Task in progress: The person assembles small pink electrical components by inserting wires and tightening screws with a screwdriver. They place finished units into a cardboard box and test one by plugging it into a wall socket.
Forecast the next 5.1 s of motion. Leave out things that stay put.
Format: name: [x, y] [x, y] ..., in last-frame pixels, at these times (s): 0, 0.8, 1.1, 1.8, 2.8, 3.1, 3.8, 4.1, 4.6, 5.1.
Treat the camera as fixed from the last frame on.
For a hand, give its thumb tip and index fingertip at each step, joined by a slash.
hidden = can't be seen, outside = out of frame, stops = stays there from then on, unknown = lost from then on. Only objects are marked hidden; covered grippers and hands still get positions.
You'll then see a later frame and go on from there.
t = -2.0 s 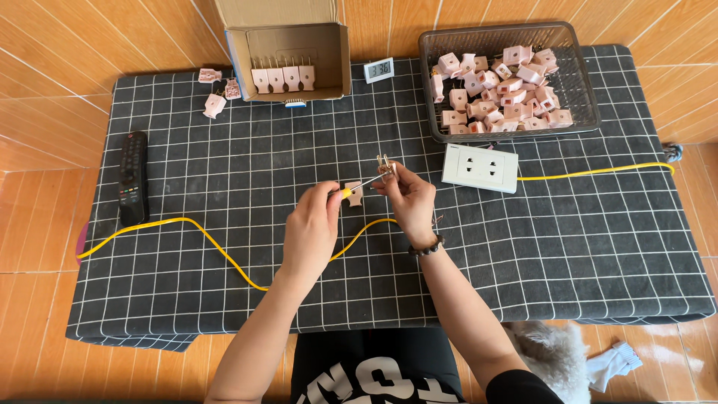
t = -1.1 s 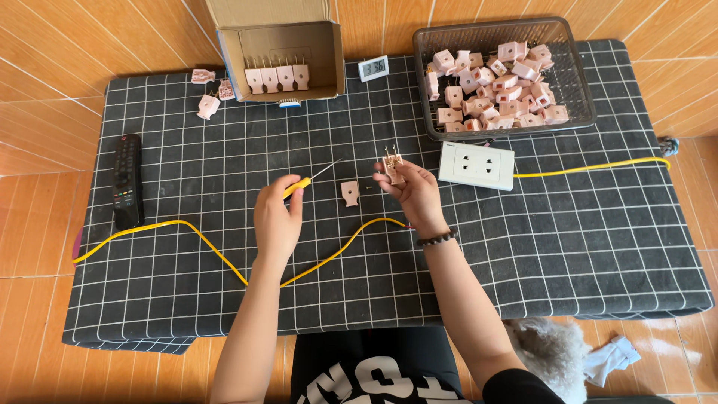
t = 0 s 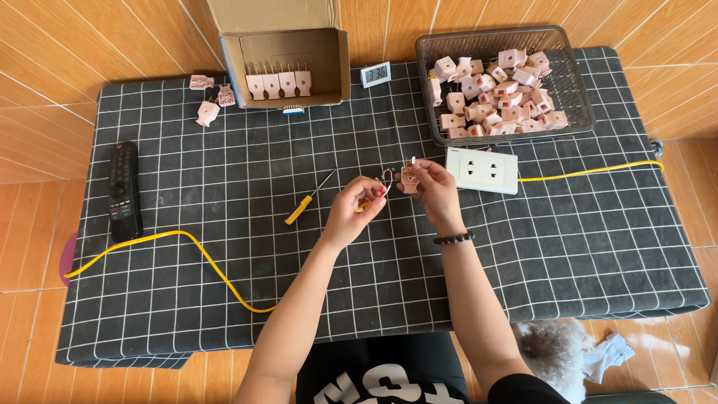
pink plug housing half: [409, 178] [376, 180] [356, 172] stops
brass plug prong: [413, 163] [404, 167] [388, 184] [385, 186] [383, 191] [381, 194] [392, 186] [390, 187] [396, 188] [390, 198]
left hand: [386, 200]/[384, 190] [379, 194]/[378, 192] [379, 196]/[379, 195] [378, 194]/[377, 194] [376, 190]/[378, 188] [374, 194]/[375, 200] [381, 197]/[380, 191] [376, 195]/[380, 193] [385, 196]/[387, 195] [383, 203]/[390, 210]
right hand: [415, 164]/[410, 162] [404, 171]/[401, 169] [393, 179]/[389, 178] [387, 184]/[387, 181] [382, 195]/[382, 194] [380, 198]/[380, 196] [392, 184]/[392, 184] [392, 187]/[393, 188] [396, 184]/[399, 185] [388, 200]/[392, 199]

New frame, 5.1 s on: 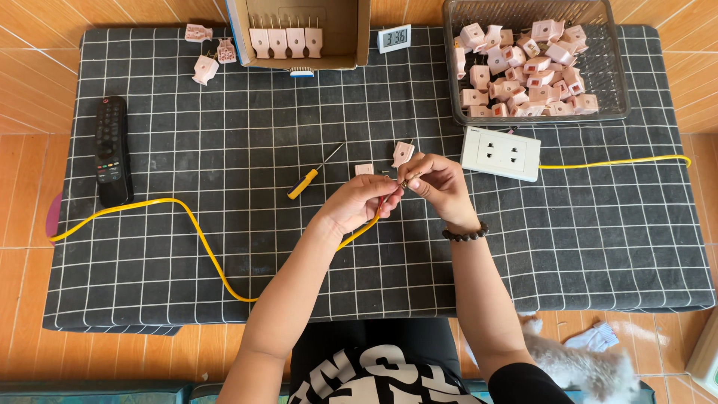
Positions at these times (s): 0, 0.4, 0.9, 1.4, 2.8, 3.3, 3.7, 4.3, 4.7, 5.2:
brass plug prong: [406, 180] [407, 180] [397, 165] [414, 166] [390, 180] [394, 182] [396, 183] [400, 185] [412, 190] [412, 179]
brass plug prong: [411, 141] [411, 141] [411, 141] hidden [415, 146] [406, 166] [403, 174] [402, 170] [410, 164] [412, 169]
left hand: [396, 183]/[403, 191] [396, 186]/[399, 189] [386, 171]/[381, 181] [380, 161]/[382, 157] [372, 168]/[377, 165] [391, 172]/[392, 170] [394, 176]/[393, 179] [391, 170]/[383, 168] [389, 170]/[396, 172] [398, 179]/[399, 173]
right hand: [405, 181]/[408, 180] [404, 183]/[407, 183] [393, 163]/[397, 169] [420, 159]/[424, 160] [416, 148]/[419, 144] [412, 159]/[410, 159] [405, 164]/[405, 166] [405, 174]/[400, 161] [416, 159]/[410, 158] [419, 161]/[411, 162]

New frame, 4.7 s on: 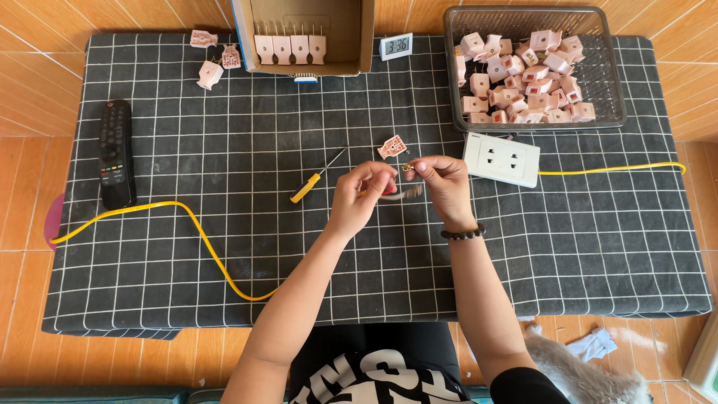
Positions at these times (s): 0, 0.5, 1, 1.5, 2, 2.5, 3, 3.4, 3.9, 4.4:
brass plug prong: [412, 192] [412, 181] [399, 185] [392, 189] [388, 187] [395, 186] [400, 185] [405, 185] [386, 189] [395, 189]
brass plug prong: [409, 167] [412, 172] [400, 175] [399, 173] [397, 174] [401, 170] [398, 175] [401, 176] [409, 162] [406, 165]
right hand: [416, 162]/[410, 161] [418, 164]/[411, 165] [405, 168]/[400, 167] [403, 165]/[397, 168] [399, 168]/[400, 165] [392, 177]/[397, 166] [397, 169]/[396, 169] [401, 168]/[401, 166] [413, 158]/[421, 141] [409, 163]/[410, 152]

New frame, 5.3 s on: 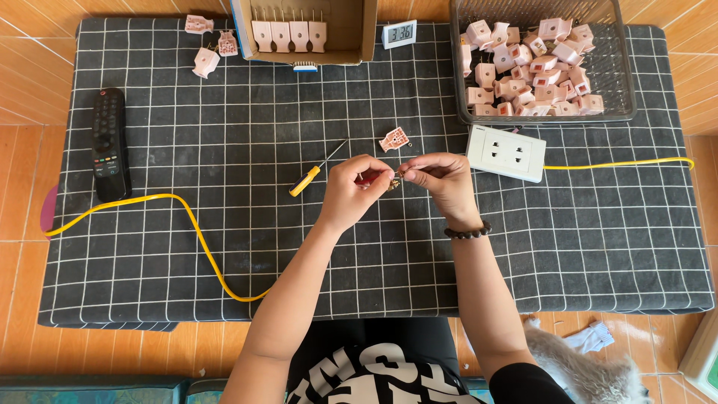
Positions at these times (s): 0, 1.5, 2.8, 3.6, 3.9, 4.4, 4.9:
right hand: [402, 174]/[408, 162] [416, 162]/[412, 151] [411, 173]/[407, 157] [410, 167]/[412, 154] [410, 161]/[414, 151] [402, 163]/[410, 153] [404, 164]/[402, 157]

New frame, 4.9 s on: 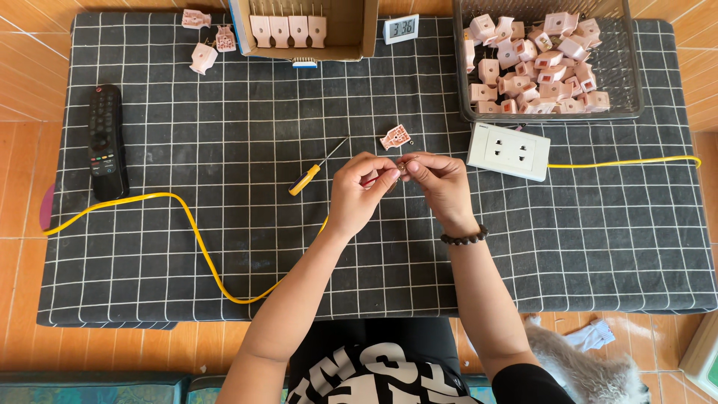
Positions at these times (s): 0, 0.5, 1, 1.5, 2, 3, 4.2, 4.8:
brass plug prong: [402, 167] [405, 172] [403, 174] [407, 165] [402, 160] [402, 160] [395, 166] [383, 150]
left hand: [397, 170]/[395, 170] [387, 168]/[398, 170] [389, 172]/[395, 172] [388, 166]/[391, 164] [397, 169]/[395, 163] [397, 171]/[399, 171] [386, 171]/[386, 175] [383, 162]/[382, 153]
right hand: [406, 163]/[404, 156] [412, 165]/[405, 164] [410, 171]/[403, 166] [410, 165]/[410, 164] [402, 161]/[407, 162] [403, 163]/[410, 166] [390, 168]/[396, 170] [406, 153]/[400, 144]

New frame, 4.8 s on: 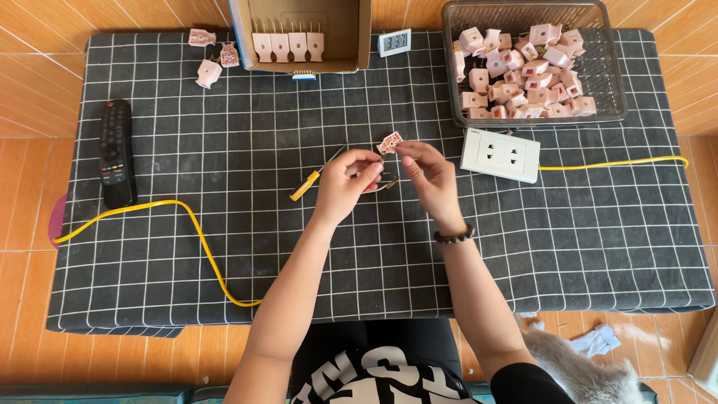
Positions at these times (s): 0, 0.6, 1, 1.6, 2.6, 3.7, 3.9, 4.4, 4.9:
pink plug housing half: [390, 143] [390, 143] [390, 143] [390, 143] [390, 143] [384, 166] [386, 158] [374, 162] [366, 163]
brass plug prong: [390, 183] [390, 175] [389, 169] [387, 164] hidden hidden hidden hidden hidden
brass plug prong: [380, 155] [363, 140] [363, 138] [371, 143] hidden hidden hidden hidden hidden
left hand: [381, 166]/[379, 157] [364, 152]/[364, 144] [363, 153]/[358, 133] [368, 158]/[367, 134] [383, 168]/[361, 174] [369, 156]/[340, 167] [370, 156]/[341, 168] [370, 157]/[344, 176] [362, 155]/[344, 176]
right hand: [402, 157]/[396, 148] [396, 169]/[391, 174] [392, 167]/[386, 174] [387, 166]/[383, 164] [380, 172]/[373, 166] [385, 170]/[393, 163] [394, 159]/[391, 156] [372, 168]/[374, 154] [364, 176]/[370, 157]

